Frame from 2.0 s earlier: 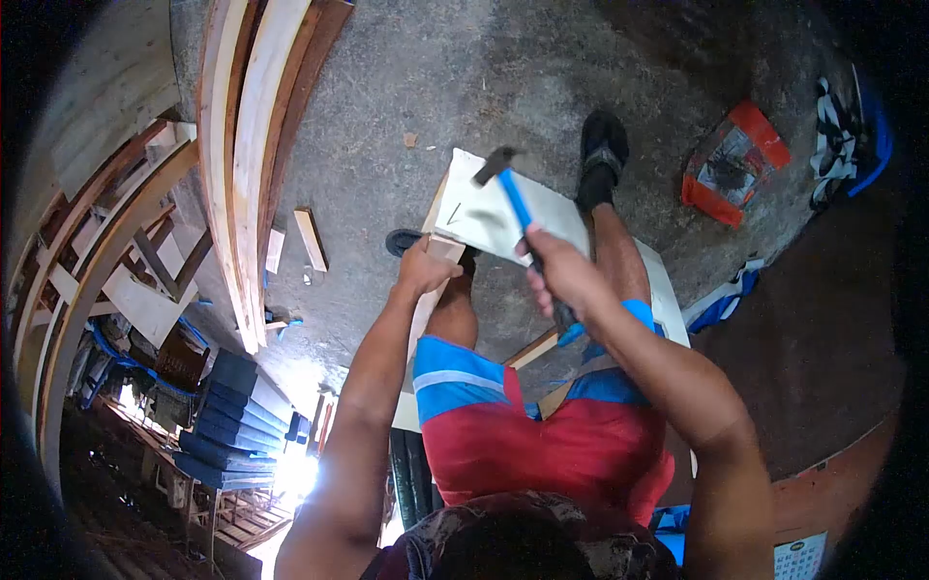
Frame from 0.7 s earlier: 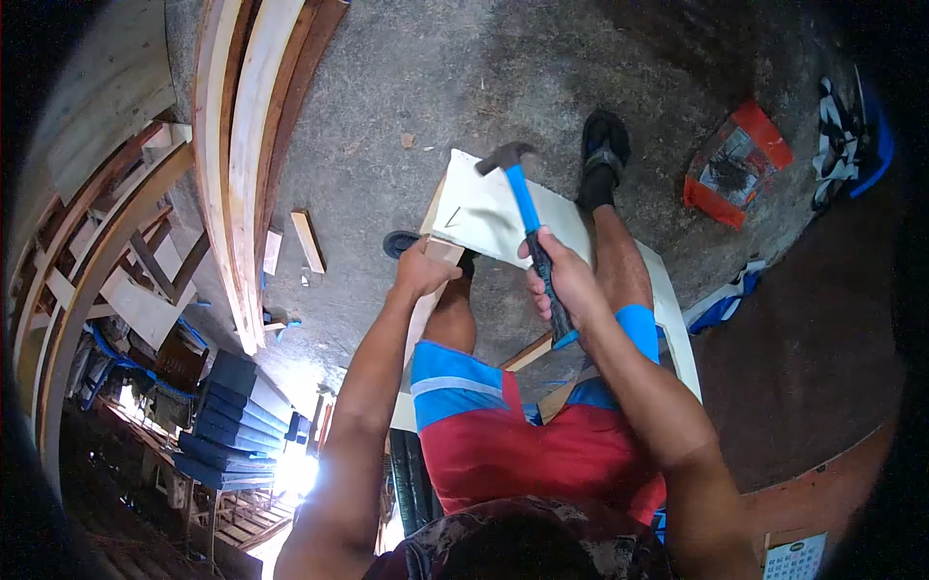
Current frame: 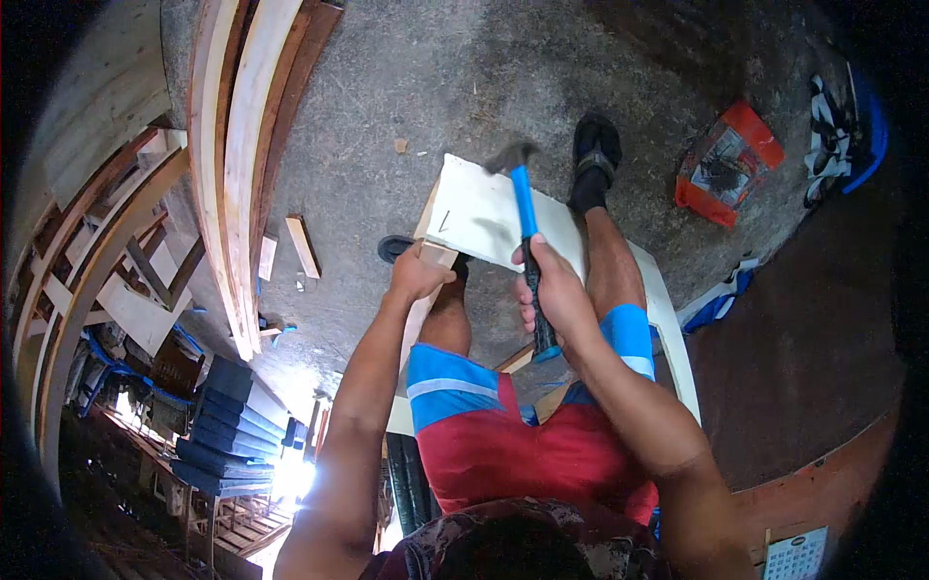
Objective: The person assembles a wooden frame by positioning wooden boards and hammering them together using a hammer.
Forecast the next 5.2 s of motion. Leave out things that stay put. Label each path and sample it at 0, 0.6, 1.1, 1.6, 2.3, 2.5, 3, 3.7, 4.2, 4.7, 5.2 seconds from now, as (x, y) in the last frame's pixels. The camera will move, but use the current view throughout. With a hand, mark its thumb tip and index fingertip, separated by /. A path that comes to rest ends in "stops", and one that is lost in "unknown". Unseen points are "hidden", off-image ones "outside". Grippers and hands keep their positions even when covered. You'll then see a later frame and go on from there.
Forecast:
blue-handled claw hammer: (528, 232) (518, 240) (520, 238) (485, 280) (507, 250) (511, 245) (589, 192) (567, 197) (522, 223) (515, 240) (540, 205)
right hand: (532, 240)/(510, 267) (531, 240)/(513, 272) (530, 244)/(515, 277) (498, 290)/(487, 322) (523, 243)/(512, 281) (525, 240)/(511, 275) (588, 203)/(558, 234) (576, 202)/(550, 239) (532, 222)/(518, 261) (522, 238)/(510, 275) (550, 208)/(530, 247)

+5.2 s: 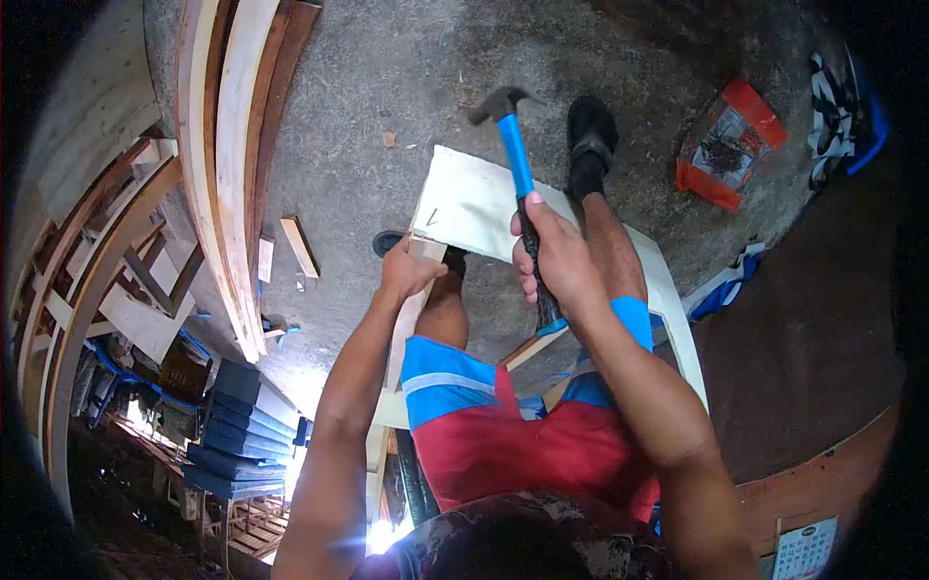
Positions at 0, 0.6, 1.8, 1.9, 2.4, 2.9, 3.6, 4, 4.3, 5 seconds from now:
blue-handled claw hammer: (524, 191) (507, 232) (524, 216) (489, 259) (538, 208) (548, 207) (583, 256) (567, 136) (525, 204) (514, 289)
left hand: (442, 269)/(423, 244) (443, 268)/(424, 243) (441, 270)/(423, 241) (442, 269)/(422, 238) (440, 271)/(420, 243) (440, 271)/(418, 242) (411, 233)/(399, 207) (586, 141)/(581, 139) (548, 215)/(544, 218) (543, 291)/(541, 294)
right hand: (535, 194)/(516, 236) (516, 227)/(507, 265) (518, 236)/(510, 271) (496, 252)/(495, 292) (546, 209)/(526, 252) (552, 215)/(528, 264) (588, 262)/(568, 295) (676, 168)/(669, 164) (706, 130)/(713, 134) (763, 189)/(763, 202)

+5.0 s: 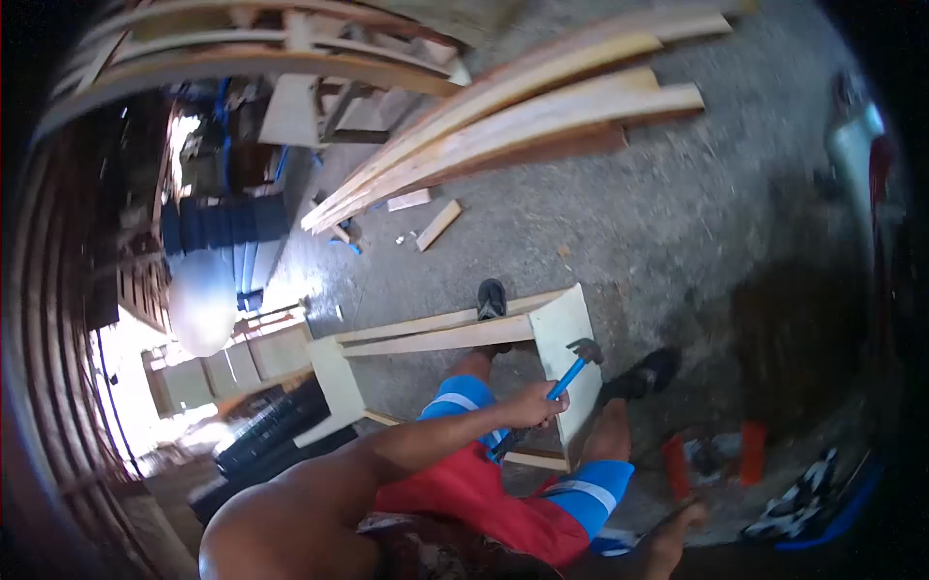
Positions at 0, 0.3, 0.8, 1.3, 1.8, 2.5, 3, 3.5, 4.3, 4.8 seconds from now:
blue-handled claw hammer: (556, 391) (497, 415) (508, 421) (562, 406) (567, 416) (332, 399) (228, 349) (205, 340) (218, 353) (288, 339)
long wooden board: (436, 341) (436, 341) (436, 341) (436, 341) (436, 341) (436, 341) (436, 341) (436, 341) (436, 341) (311, 365)
left hand: (566, 406)/(563, 407) (513, 427)/(511, 427) (521, 430)/(517, 429) (568, 419)/(560, 418) (580, 429)/(578, 422) (326, 404)/(336, 410) (219, 345)/(221, 337) (202, 338)/(207, 335) (241, 358)/(244, 353) (315, 364)/(317, 362)
right hand: (708, 496)/(700, 505) (723, 471)/(717, 472) (710, 491)/(700, 489) (719, 429)/(711, 439) (687, 436)/(686, 432) (414, 479)/(438, 438) (214, 338)/(225, 335) (199, 338)/(208, 338) (217, 352)/(219, 353) (291, 342)/(290, 340)

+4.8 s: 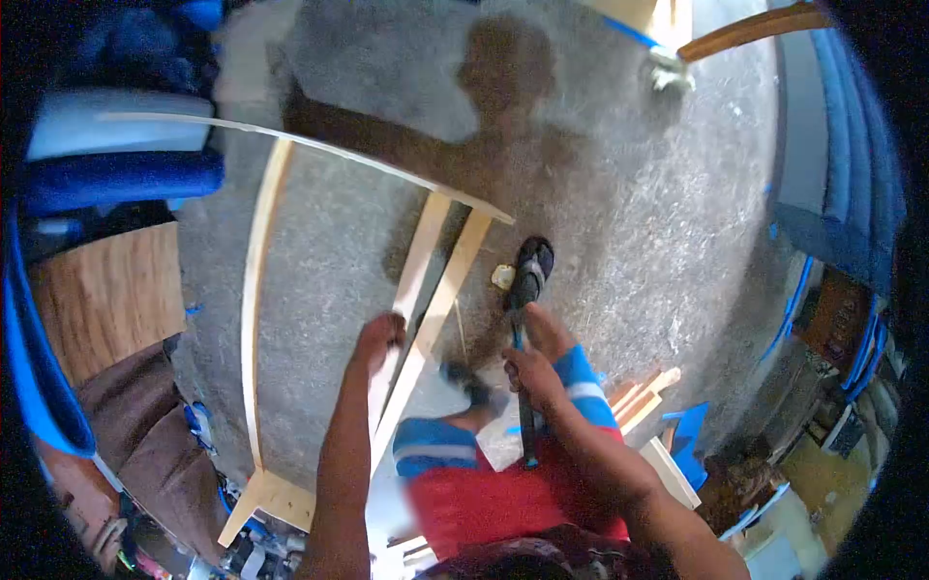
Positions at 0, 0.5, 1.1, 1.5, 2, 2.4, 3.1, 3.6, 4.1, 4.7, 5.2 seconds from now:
blue-handled claw hammer: (520, 362) (557, 311) (552, 328) (562, 265) (525, 289) (525, 285) (558, 254) (559, 243) (562, 245) (553, 257) (549, 257)
long wooden board: (385, 370) (434, 259) (451, 320) (456, 321) (476, 309) (470, 327) (470, 297) (472, 295) (474, 284) stops
left hand: (395, 318)/(401, 322) (452, 232)/(423, 210) (488, 261)/(456, 234) (499, 253)/(467, 231) (487, 213)/(473, 214) (475, 218)/(464, 233) (484, 214)/(478, 217) (485, 218)/(477, 230) (483, 217)/(478, 232) (495, 214)/(487, 218) (495, 213)/(487, 219)
right hand: (508, 352)/(512, 363) (552, 302)/(545, 304) (551, 318)/(540, 316) (561, 255)/(552, 262) (518, 280)/(516, 291) (518, 273)/(515, 282) (555, 241)/(550, 253) (551, 233)/(546, 245) (557, 233)/(550, 245) (549, 247)/(542, 261) (544, 248)/(540, 262)

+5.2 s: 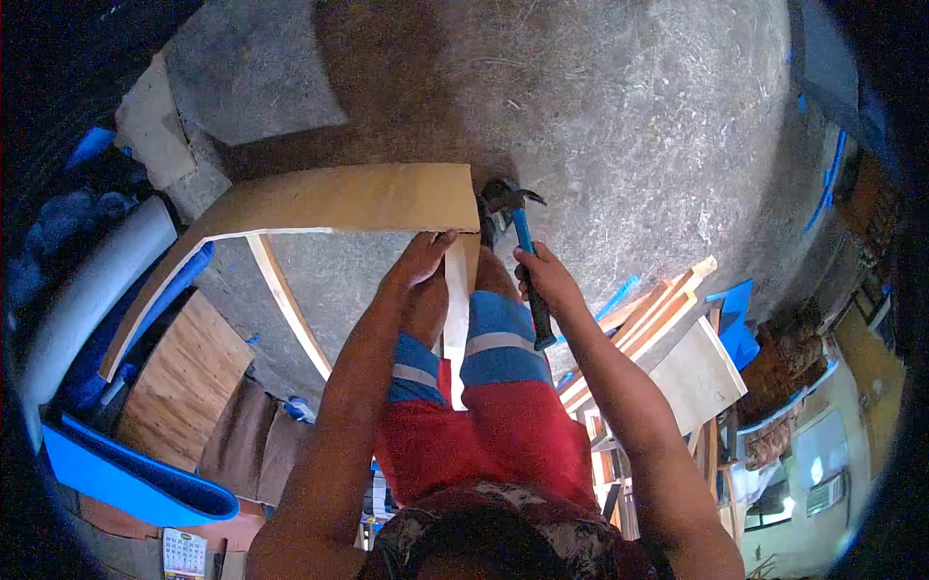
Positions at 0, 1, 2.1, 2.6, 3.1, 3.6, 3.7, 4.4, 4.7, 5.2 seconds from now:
blue-handled claw hammer: (527, 255) (545, 234) (518, 208) (532, 219) (522, 221) (513, 220) (509, 215) (507, 226) (505, 223) (525, 246)
metal nail: hidden hidden hidden hidden hidden (438, 206) (438, 204) (462, 213) (462, 207) (450, 210)
left hand: (455, 231)/(453, 221) (452, 231)/(448, 215) (438, 207)/(446, 192) (462, 231)/(455, 231) (456, 226)/(448, 222) (441, 191)/(445, 194) (440, 187)/(443, 190) (464, 217)/(460, 216) (464, 217)/(463, 214) (447, 218)/(446, 214)
right hand: (517, 252)/(520, 260) (531, 231)/(534, 238) (493, 223)/(504, 212) (512, 228)/(524, 214) (506, 233)/(515, 221) (494, 233)/(511, 212) (492, 231)/(509, 209) (501, 245)/(503, 227) (504, 247)/(506, 229) (519, 268)/(523, 248)

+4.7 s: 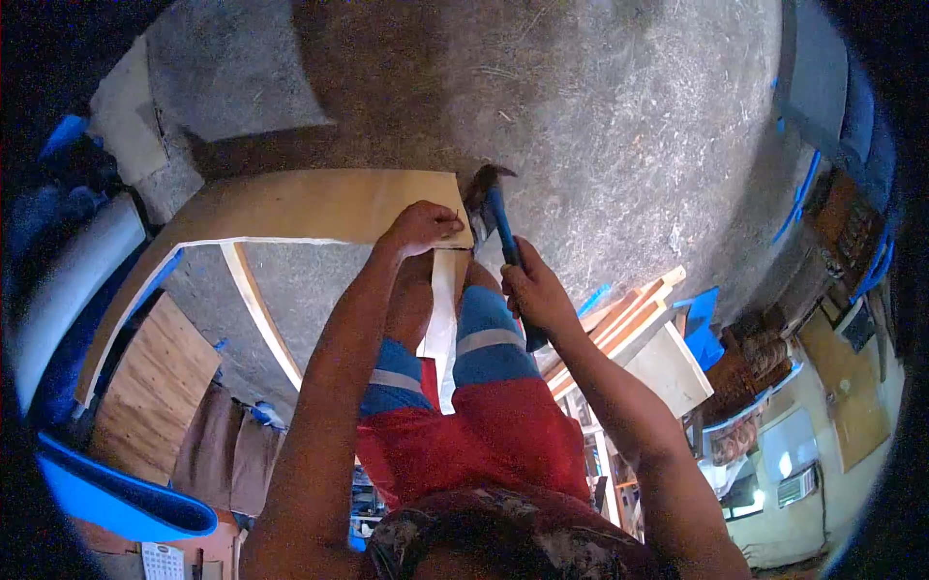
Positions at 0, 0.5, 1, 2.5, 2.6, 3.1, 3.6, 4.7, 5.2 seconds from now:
blue-handled claw hammer: (508, 244) (525, 266) (509, 267) (520, 204) (501, 247) (523, 216) (516, 277) (505, 247) (518, 241)
left hand: (458, 232)/(455, 227) (441, 231)/(438, 227) (461, 221)/(462, 222) (467, 228)/(458, 227) (467, 229)/(457, 228) (446, 253)/(437, 225) (441, 255)/(438, 225) (441, 254)/(434, 224) (448, 239)/(443, 238)
right hand: (507, 268)/(507, 249) (521, 288)/(523, 267) (509, 287)/(506, 279) (514, 225)/(501, 234) (509, 235)/(500, 245) (527, 225)/(512, 237) (515, 277)/(512, 293) (505, 239)/(502, 254) (529, 247)/(511, 260)

